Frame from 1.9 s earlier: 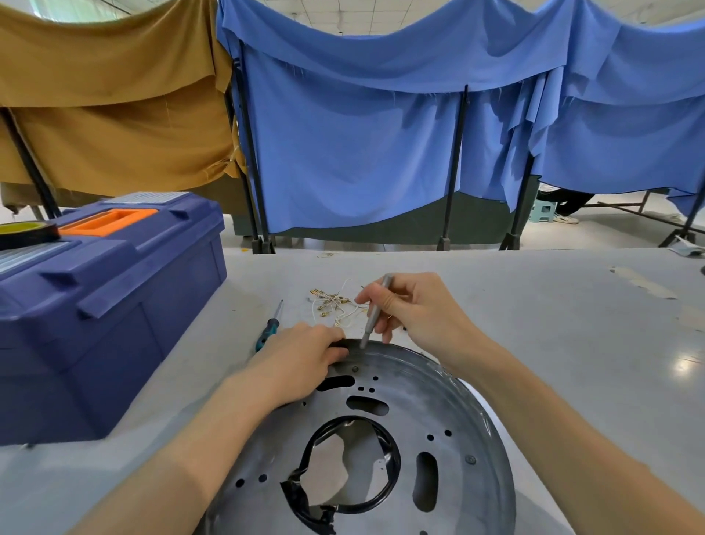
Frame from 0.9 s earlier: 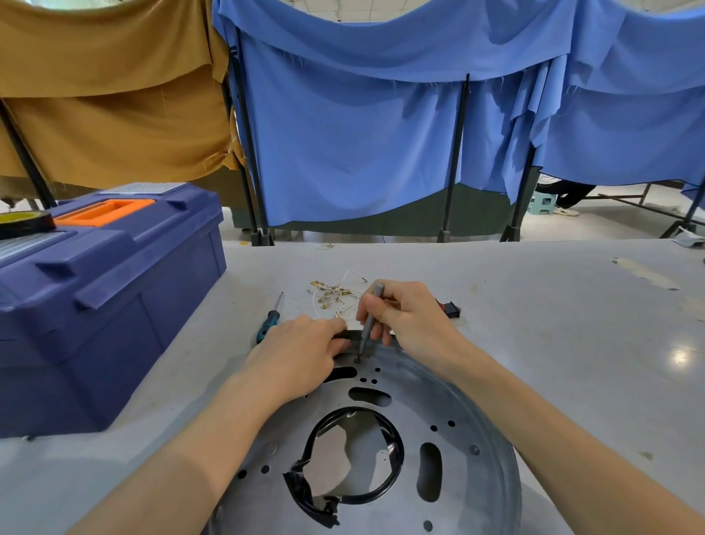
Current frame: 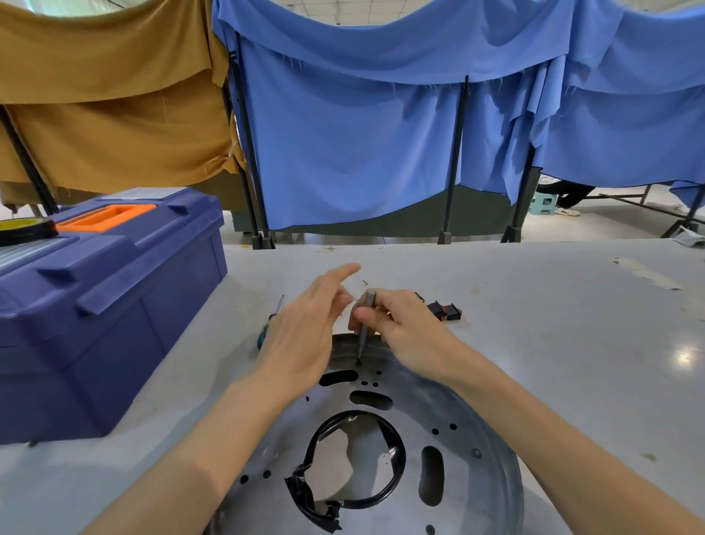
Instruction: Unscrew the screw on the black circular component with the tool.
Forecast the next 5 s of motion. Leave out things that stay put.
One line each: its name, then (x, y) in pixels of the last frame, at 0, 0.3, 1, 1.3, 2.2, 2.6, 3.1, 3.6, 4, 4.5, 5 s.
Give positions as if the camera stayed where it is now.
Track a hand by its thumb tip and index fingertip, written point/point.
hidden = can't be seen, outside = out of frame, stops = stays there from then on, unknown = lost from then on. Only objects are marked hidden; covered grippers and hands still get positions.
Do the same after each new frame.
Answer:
slim gray screwdriver: (365, 325) (366, 325) (360, 334) (359, 342) (364, 329) (360, 348) (359, 326) (354, 323) (358, 325) stops
left hand: (339, 295)/(359, 263) (361, 299)/(371, 288) (361, 293)/(354, 300) (354, 293)/(349, 301) (374, 308)/(357, 309) (365, 295)/(354, 309) (378, 300)/(351, 311) (359, 292)/(338, 312) (360, 294)/(361, 293) (361, 305)/(376, 288) (366, 299)/(369, 290)
right hand: (354, 306)/(352, 326) (357, 312)/(351, 325) (345, 331)/(357, 330) (347, 329)/(357, 333) (365, 331)/(355, 331) (348, 336)/(354, 333) (350, 333)/(350, 330) (347, 333)/(348, 330) (354, 333)/(350, 332) (359, 331)/(353, 332) (349, 332)/(353, 333)

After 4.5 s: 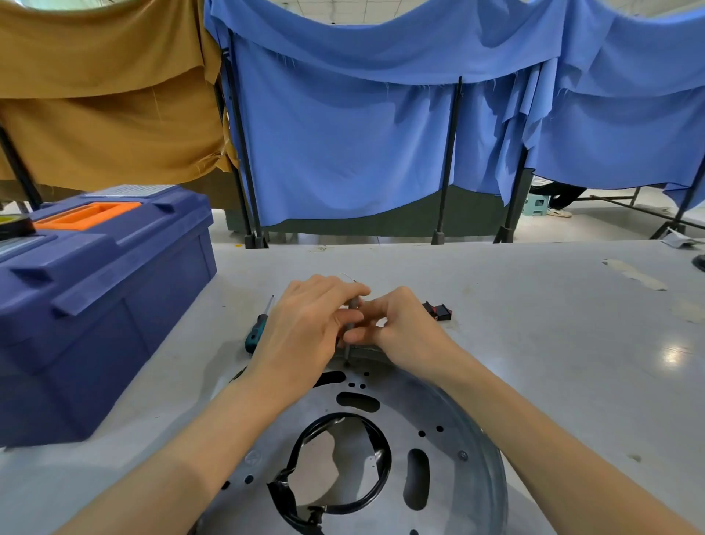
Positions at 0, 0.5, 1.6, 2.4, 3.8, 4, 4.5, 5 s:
left hand: (348, 306)/(363, 288) (353, 299)/(357, 291) (344, 300)/(348, 299) (351, 296)/(352, 297) (355, 300)/(349, 297) (353, 298)/(338, 306) (357, 297)/(342, 310) (364, 304)/(351, 306)
right hand: (347, 332)/(340, 333) (336, 333)/(341, 334) (337, 332)/(334, 333) (342, 330)/(335, 336) (345, 337)/(336, 342) (332, 338)/(333, 335) stops

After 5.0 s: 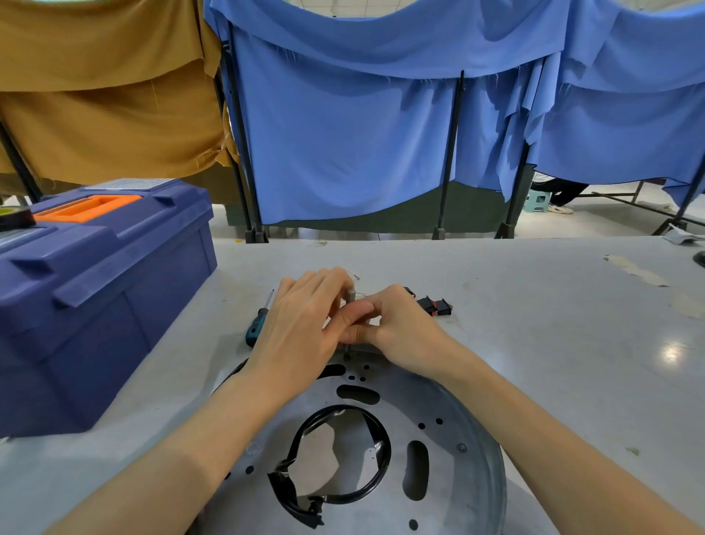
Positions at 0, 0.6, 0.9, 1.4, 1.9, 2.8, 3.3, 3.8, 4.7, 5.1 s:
left hand: (364, 297)/(352, 299) (357, 294)/(347, 297) (360, 290)/(334, 306) (354, 293)/(347, 295) (354, 291)/(345, 298) (354, 289)/(351, 293) (355, 294)/(350, 295) (352, 293)/(349, 294) stops

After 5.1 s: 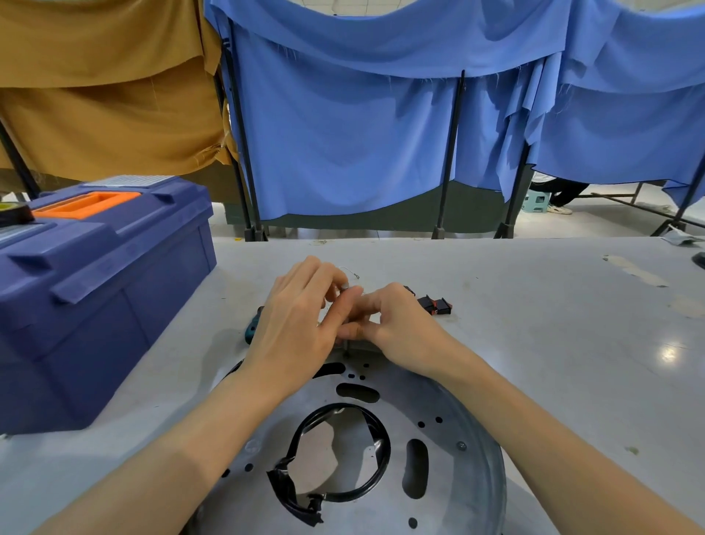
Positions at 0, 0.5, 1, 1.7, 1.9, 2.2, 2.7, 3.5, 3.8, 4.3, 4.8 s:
left hand: (353, 288)/(345, 292) (361, 288)/(349, 292) (358, 290)/(351, 289) (353, 289)/(338, 297) (353, 290)/(350, 289) (355, 287)/(349, 286) (348, 290)/(354, 280) (349, 292)/(356, 280) (358, 292)/(341, 295) (351, 297)/(350, 288) (348, 294)/(357, 277)

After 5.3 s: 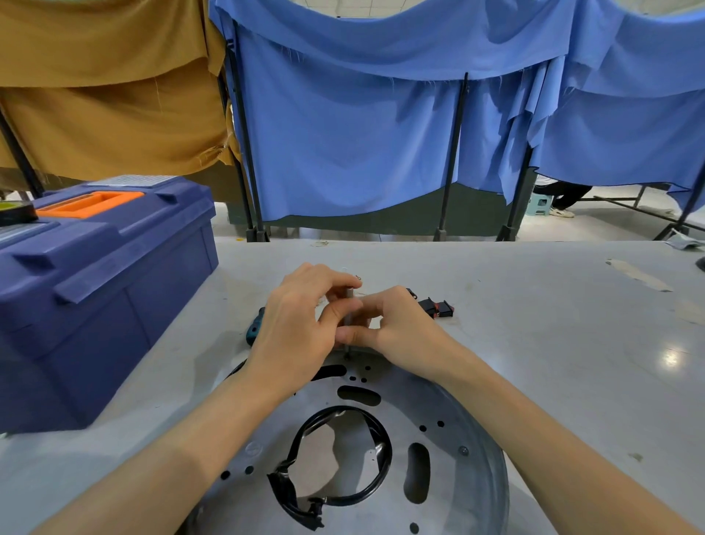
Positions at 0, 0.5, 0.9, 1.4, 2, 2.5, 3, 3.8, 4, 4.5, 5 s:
left hand: (352, 298)/(357, 282) (360, 301)/(353, 289) (345, 297)/(355, 286) (351, 300)/(354, 287) (360, 296)/(357, 288) (352, 296)/(361, 281) (350, 299)/(365, 277) (352, 297)/(362, 281) (353, 292)/(355, 286) (348, 292)/(358, 282) (363, 299)/(347, 293)

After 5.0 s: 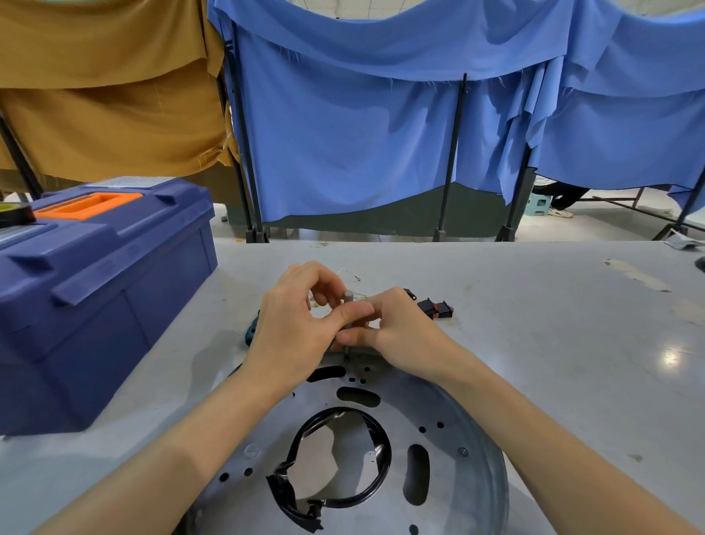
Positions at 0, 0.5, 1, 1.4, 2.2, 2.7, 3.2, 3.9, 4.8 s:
slim gray screwdriver: (348, 322) (352, 318) (364, 299) (382, 284) (366, 305) (367, 304) (366, 304) (370, 289) (443, 307)
long metal screw: (347, 359) (348, 358) (346, 359) hidden hidden hidden hidden (344, 309) hidden
left hand: (363, 300)/(346, 294) (352, 295)/(359, 276) (329, 293)/(332, 297) (346, 345)/(355, 346) (321, 373)/(344, 360) (316, 377)/(342, 354) (328, 338)/(358, 321) (302, 316)/(330, 301) (350, 331)/(350, 332)
right hand: (338, 329)/(337, 334) (344, 327)/(337, 338) (348, 301)/(340, 314) (369, 285)/(360, 293) (357, 315)/(356, 324) (358, 314)/(355, 322) (355, 314)/(359, 328) (359, 294)/(352, 308) (447, 321)/(452, 335)

